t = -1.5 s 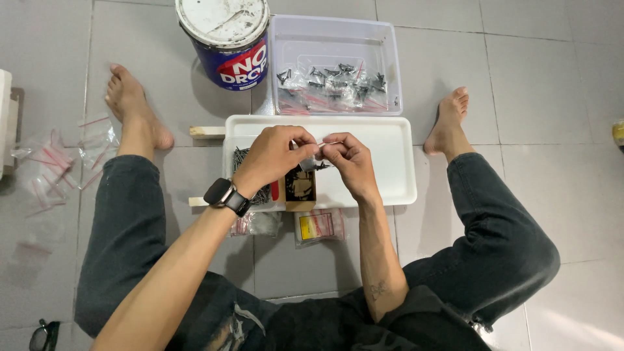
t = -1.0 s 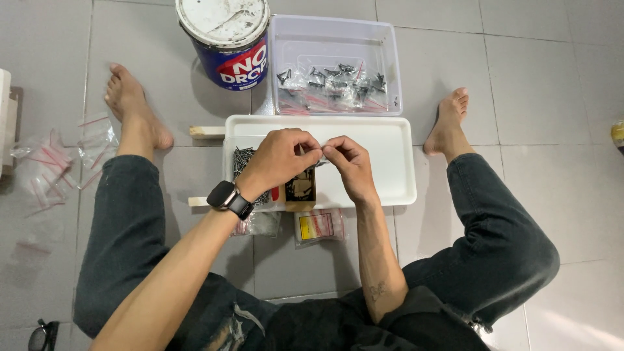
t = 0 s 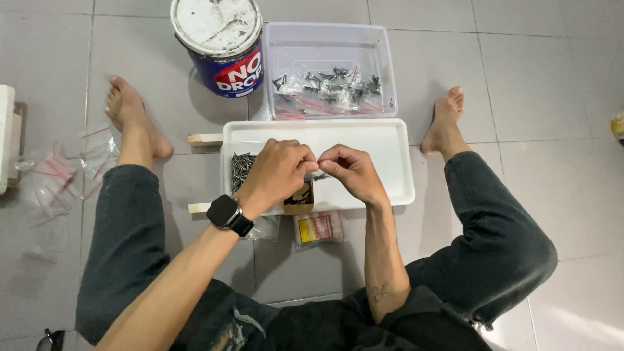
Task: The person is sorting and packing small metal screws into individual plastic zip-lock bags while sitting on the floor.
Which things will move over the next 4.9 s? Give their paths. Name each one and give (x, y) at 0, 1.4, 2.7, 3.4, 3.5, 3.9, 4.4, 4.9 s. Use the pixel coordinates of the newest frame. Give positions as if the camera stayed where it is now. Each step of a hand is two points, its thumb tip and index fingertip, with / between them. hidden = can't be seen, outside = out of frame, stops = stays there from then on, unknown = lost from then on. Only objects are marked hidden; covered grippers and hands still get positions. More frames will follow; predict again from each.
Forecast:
left hand: (312, 161)/(309, 170) (311, 162)/(309, 162) (281, 191)/(280, 194) (283, 169)/(283, 170) stops
right hand: (319, 166)/(319, 162) (318, 163)/(319, 163) (346, 126)/(344, 120) (263, 239)/(261, 226) (257, 239)/(256, 225) (258, 232)/(260, 229) (258, 232)/(262, 229) (265, 232)/(265, 228)

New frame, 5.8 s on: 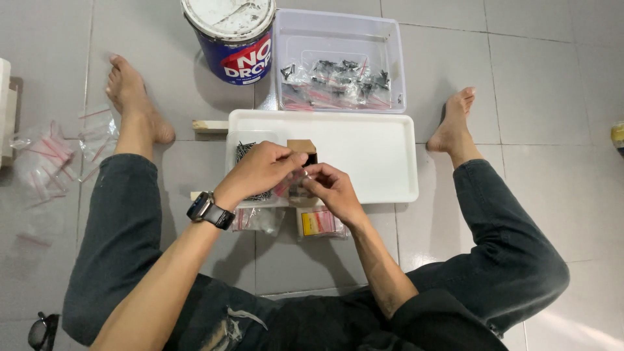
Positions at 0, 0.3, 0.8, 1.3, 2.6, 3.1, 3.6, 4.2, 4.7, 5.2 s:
small clear zip-lock bag: (293, 182) (308, 173) (309, 172) (310, 165) (298, 153) (296, 152) (292, 152) (306, 174) (307, 165) (300, 147)
left hand: (301, 158)/(298, 170) (297, 176)/(297, 173) (296, 172)/(295, 177) (301, 158)/(299, 156) (284, 148)/(286, 147) (282, 147)/(280, 141) (279, 148)/(287, 146) (301, 169)/(309, 162) (297, 161)/(306, 158) (286, 146)/(294, 137)
right hand: (304, 183)/(301, 173) (320, 169)/(321, 154) (328, 161)/(324, 157) (322, 163)/(322, 157) (305, 187)/(302, 181) (299, 187)/(294, 187) (313, 168)/(310, 156) (311, 167)/(308, 159) (316, 168)/(317, 153) (303, 188)/(306, 182)

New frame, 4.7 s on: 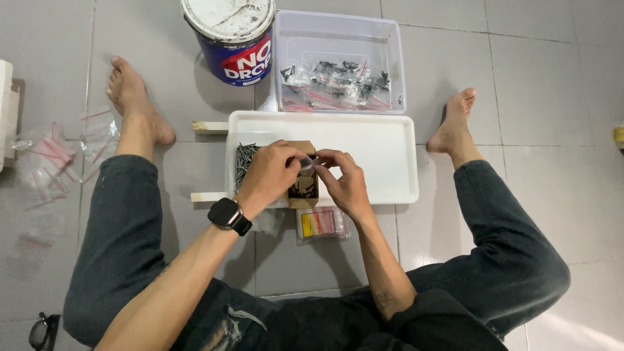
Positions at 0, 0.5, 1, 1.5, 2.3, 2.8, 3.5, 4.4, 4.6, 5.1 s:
small clear zip-lock bag: (306, 166) (299, 148) (297, 147) (299, 148) (299, 151) (302, 162) (294, 148) (301, 162) (301, 154) (297, 143)
left hand: (295, 161)/(305, 158) (285, 147)/(293, 137) (284, 147)/(291, 137) (284, 149)/(292, 140) (286, 153)/(295, 143) (295, 160)/(305, 152) (277, 145)/(286, 135) (293, 158)/(305, 149) (285, 148)/(296, 141) (280, 141)/(288, 133)
right hand: (314, 169)/(315, 153) (302, 189)/(305, 183) (301, 189)/(301, 184) (296, 187)/(303, 178) (304, 182)/(305, 181) (311, 159)/(312, 149) (307, 182)/(308, 174) (318, 157)/(316, 147) (321, 160)/(317, 154) (313, 191)/(314, 181)

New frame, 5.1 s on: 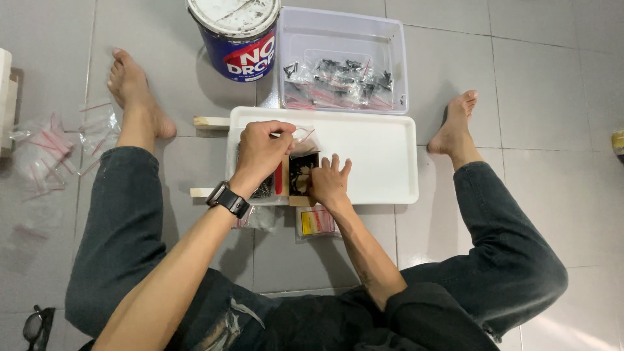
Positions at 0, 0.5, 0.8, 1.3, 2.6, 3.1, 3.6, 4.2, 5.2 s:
small clear zip-lock bag: (303, 140) (304, 142) (312, 153) (313, 154) (299, 134) (312, 157) (303, 139) (301, 138) (314, 155)
left hand: (287, 139)/(295, 131) (287, 140)/(294, 131) (298, 152)/(308, 142) (301, 152)/(309, 143) (285, 140)/(289, 126) (301, 154)/(314, 143) (286, 143)/(292, 130) (286, 144)/(291, 129) (303, 157)/(315, 148)
right hand: (315, 190)/(316, 180) (312, 181)/(315, 182) (329, 148)/(331, 149) (328, 148)/(328, 146) (309, 171)/(312, 168) (324, 153)/(325, 148) (313, 173)/(313, 169) (305, 177)/(309, 173) (329, 156)/(322, 144)

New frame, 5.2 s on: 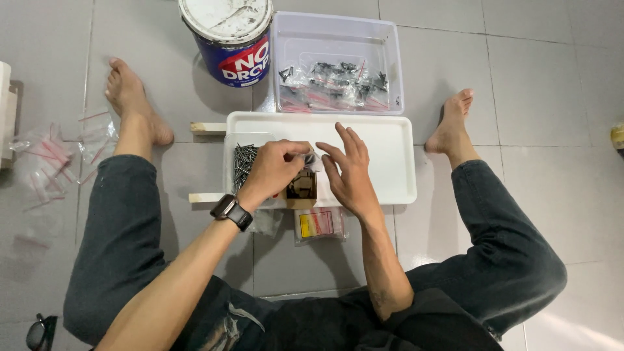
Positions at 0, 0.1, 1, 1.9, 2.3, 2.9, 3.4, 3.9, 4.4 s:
small clear zip-lock bag: (309, 157) (311, 160) (340, 151) (330, 150) (332, 147) (333, 143) (334, 141) (331, 146) (323, 163)
left hand: (298, 159)/(310, 149) (295, 158)/(306, 148) (323, 180)/(326, 163) (319, 172)/(322, 151) (321, 167)/(322, 151) (322, 172)/(322, 147) (321, 168)/(323, 149) (323, 172)/(323, 151) (326, 164)/(325, 155)
right hand: (324, 157)/(316, 145) (340, 158)/(327, 132) (349, 144)/(340, 141) (328, 166)/(334, 148) (329, 161)/(333, 142) (332, 159)/(336, 143) (328, 162)/(335, 144) (326, 163)/(332, 146) (330, 158)/(328, 152)

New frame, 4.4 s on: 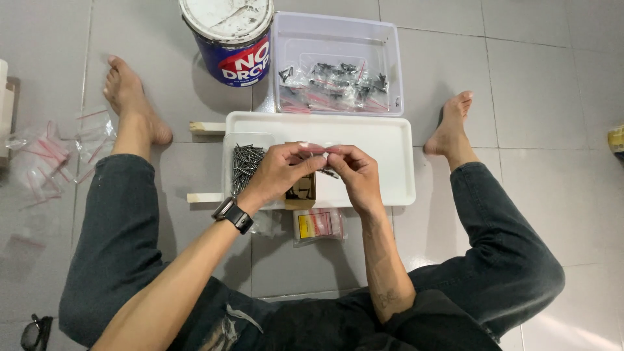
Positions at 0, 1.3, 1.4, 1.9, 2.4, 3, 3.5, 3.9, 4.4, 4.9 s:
small clear zip-lock bag: (324, 162) (327, 163) (325, 164) (326, 164) (327, 158) (321, 174) (368, 95) hidden hidden hidden
left hand: (327, 163)/(325, 153) (322, 160)/(320, 157) (321, 161)/(319, 158) (323, 161)/(317, 161) (321, 159)/(321, 162) (319, 170)/(318, 169) (315, 179)/(310, 187) (291, 163)/(300, 148) (284, 154)/(289, 137) (284, 149)/(289, 131)
right hand: (330, 156)/(329, 150) (337, 155)/(336, 155) (328, 161)/(327, 154) (327, 161)/(330, 157) (338, 156)/(340, 152) (330, 173)/(324, 167) (378, 106)/(373, 98) (340, 187)/(339, 184) (258, 235)/(261, 224) (266, 233)/(268, 224)

